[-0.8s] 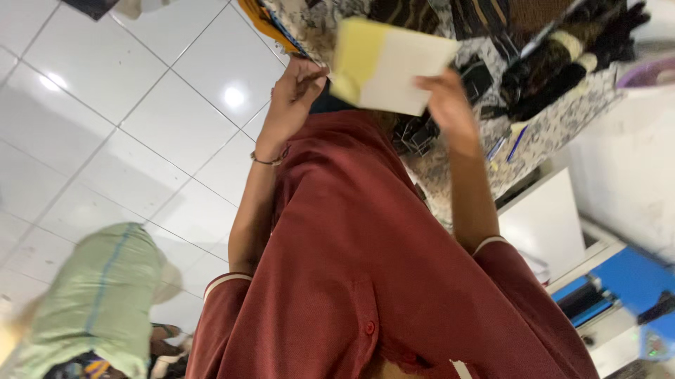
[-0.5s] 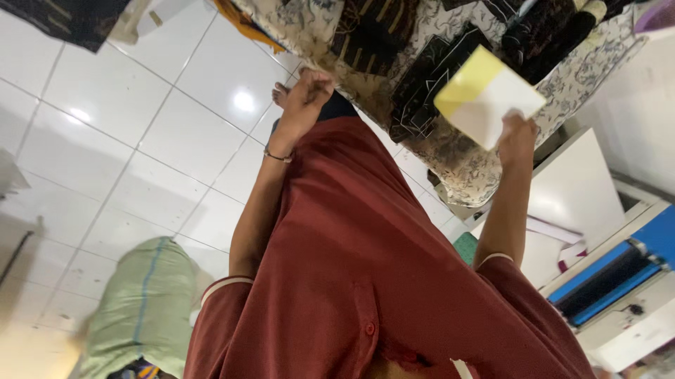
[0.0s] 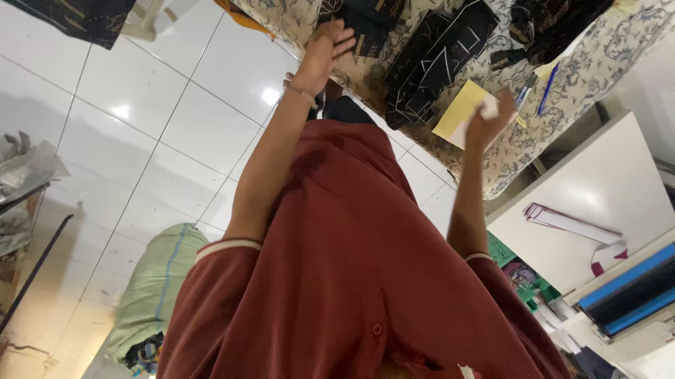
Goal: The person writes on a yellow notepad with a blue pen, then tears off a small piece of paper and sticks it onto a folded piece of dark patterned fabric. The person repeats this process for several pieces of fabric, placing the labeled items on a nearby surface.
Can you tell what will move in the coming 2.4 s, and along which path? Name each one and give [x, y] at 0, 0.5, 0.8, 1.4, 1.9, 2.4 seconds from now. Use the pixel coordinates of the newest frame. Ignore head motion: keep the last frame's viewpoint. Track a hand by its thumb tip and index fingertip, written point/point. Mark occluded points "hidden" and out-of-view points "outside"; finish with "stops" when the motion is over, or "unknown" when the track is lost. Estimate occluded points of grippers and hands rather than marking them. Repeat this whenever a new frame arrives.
yellow notepad: [470, 116] [429, 117] stops
folded dark fabric with gold stripes: [366, 21] outside outside outside outside [323, 14]
left hand: [336, 26]/[344, 22] outside outside outside outside [313, 1]/outside
right hand: [486, 101]/[508, 87] outside outside [333, 23]/outside [352, 4]/outside unknown

